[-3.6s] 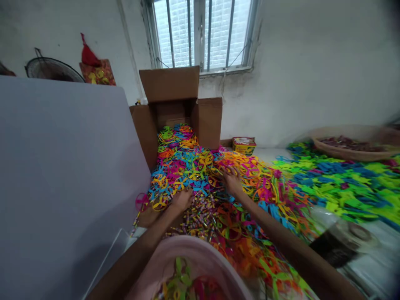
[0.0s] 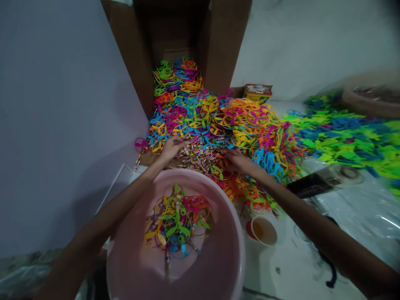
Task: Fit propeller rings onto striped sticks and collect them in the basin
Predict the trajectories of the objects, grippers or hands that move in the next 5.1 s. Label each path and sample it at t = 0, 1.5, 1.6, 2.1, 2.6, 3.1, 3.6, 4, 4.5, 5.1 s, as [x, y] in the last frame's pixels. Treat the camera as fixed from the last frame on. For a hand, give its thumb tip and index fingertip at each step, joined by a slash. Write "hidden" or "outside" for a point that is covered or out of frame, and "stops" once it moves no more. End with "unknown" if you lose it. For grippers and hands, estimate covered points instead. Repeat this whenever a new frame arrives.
orange propeller ring: hidden [221, 185] [222, 189] [225, 194] [223, 202] [216, 214] [197, 224] stops
striped stick: hidden [199, 160] [195, 163] [198, 170] [195, 175] [193, 188] [187, 202] stops
blue propeller ring: hidden hidden hidden hidden hidden hidden hidden hidden [224, 148] [234, 165]
striped stick: hidden hidden hidden hidden hidden hidden hidden hidden [198, 144] [198, 160]
left hand: [189, 144]/[184, 145] [204, 161]/[207, 158] [206, 161]/[208, 159] [209, 171]/[209, 177] [206, 178]/[212, 185] [206, 192]/[209, 198] [196, 156]/[191, 162] [202, 155]/[200, 152] [208, 149]/[202, 151] [203, 162]/[204, 164]

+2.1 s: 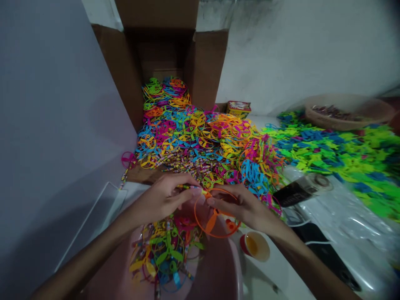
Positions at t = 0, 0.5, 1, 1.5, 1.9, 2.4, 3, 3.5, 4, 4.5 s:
orange propeller ring: [217, 212] [216, 222] [209, 236] [190, 248] stops
striped stick: [189, 188] [186, 195] [184, 209] [179, 225] [179, 225] [179, 225] [179, 225] [179, 225] [179, 225] hidden
blue propeller ring: hidden hidden hidden hidden hidden [215, 162] [225, 182] [226, 188] [219, 192] [180, 217]
striped stick: hidden hidden hidden hidden hidden [188, 159] [189, 177] [188, 186] [186, 191] [162, 222]
left hand: [200, 189]/[201, 194] [198, 197]/[204, 203] [198, 212]/[201, 218] [186, 170]/[182, 176] [193, 168]/[190, 165] [199, 164]/[193, 165] [194, 179]/[195, 180] [197, 183]/[195, 190] [195, 192]/[191, 196] [179, 181]/[174, 190]
right hand: [207, 201]/[210, 210] [203, 208]/[212, 223] [194, 221]/[204, 234] [210, 173]/[206, 173] [221, 155]/[221, 158] [219, 159]/[223, 158] [216, 178]/[220, 183] [214, 185]/[214, 184] [206, 191]/[205, 192] [212, 179]/[208, 183]

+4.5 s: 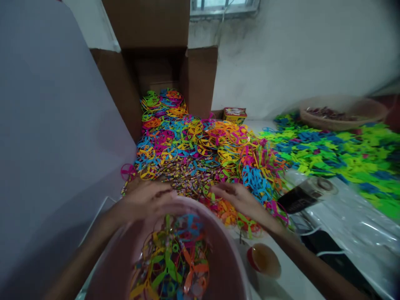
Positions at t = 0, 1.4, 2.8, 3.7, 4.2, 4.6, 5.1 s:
blue propeller ring: hidden [204, 207] [205, 209] [204, 214] [204, 218] [204, 222] [204, 224]
striped stick: hidden [182, 187] [176, 209] [180, 213] [174, 219] [177, 224] [178, 223]
left hand: [178, 193]/[174, 203] [182, 190]/[186, 185] [184, 208]/[192, 206] [184, 218]/[194, 214] [184, 219]/[197, 220] [181, 228]/[187, 228] [184, 228]/[187, 231]
right hand: [212, 189]/[209, 193] [208, 193]/[207, 196] [199, 203]/[202, 204] [195, 211]/[195, 210] [196, 216]/[198, 214] [194, 220]/[197, 216] [194, 224]/[196, 222]

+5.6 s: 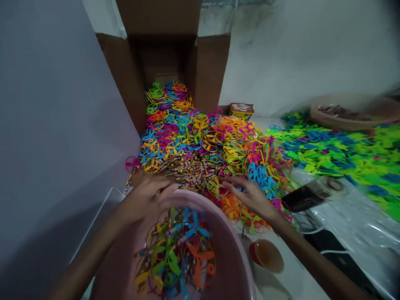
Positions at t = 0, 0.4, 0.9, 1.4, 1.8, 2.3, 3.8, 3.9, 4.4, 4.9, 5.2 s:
green propeller ring: [216, 187] [215, 173] [217, 176] [214, 192] [220, 195] [220, 196] [172, 223] stops
striped stick: hidden hidden [190, 168] [190, 189] [186, 203] [184, 204] hidden hidden hidden hidden hidden
green propeller ring: hidden hidden hidden hidden hidden hidden [219, 161] [220, 158] [209, 168] [208, 180] [214, 182]
striped stick: hidden hidden hidden hidden hidden hidden hidden [176, 157] [183, 173] [181, 176] [180, 194]
left hand: [178, 186]/[174, 194] [196, 185]/[201, 183] [193, 169]/[192, 168] [194, 191]/[196, 188] [193, 200]/[198, 200] [192, 204]/[198, 205] [182, 160]/[181, 163] [182, 155]/[181, 158] [193, 172]/[195, 170] [186, 178]/[190, 170] [190, 192]/[189, 191]
right hand: [222, 183]/[216, 180] [213, 183]/[210, 181] [221, 172]/[218, 171] [207, 194]/[209, 189] [212, 192]/[213, 191] [209, 196]/[216, 196] [216, 160]/[221, 162] [219, 152]/[223, 156] [209, 166]/[212, 164] [205, 180]/[205, 177] [207, 182]/[213, 179]

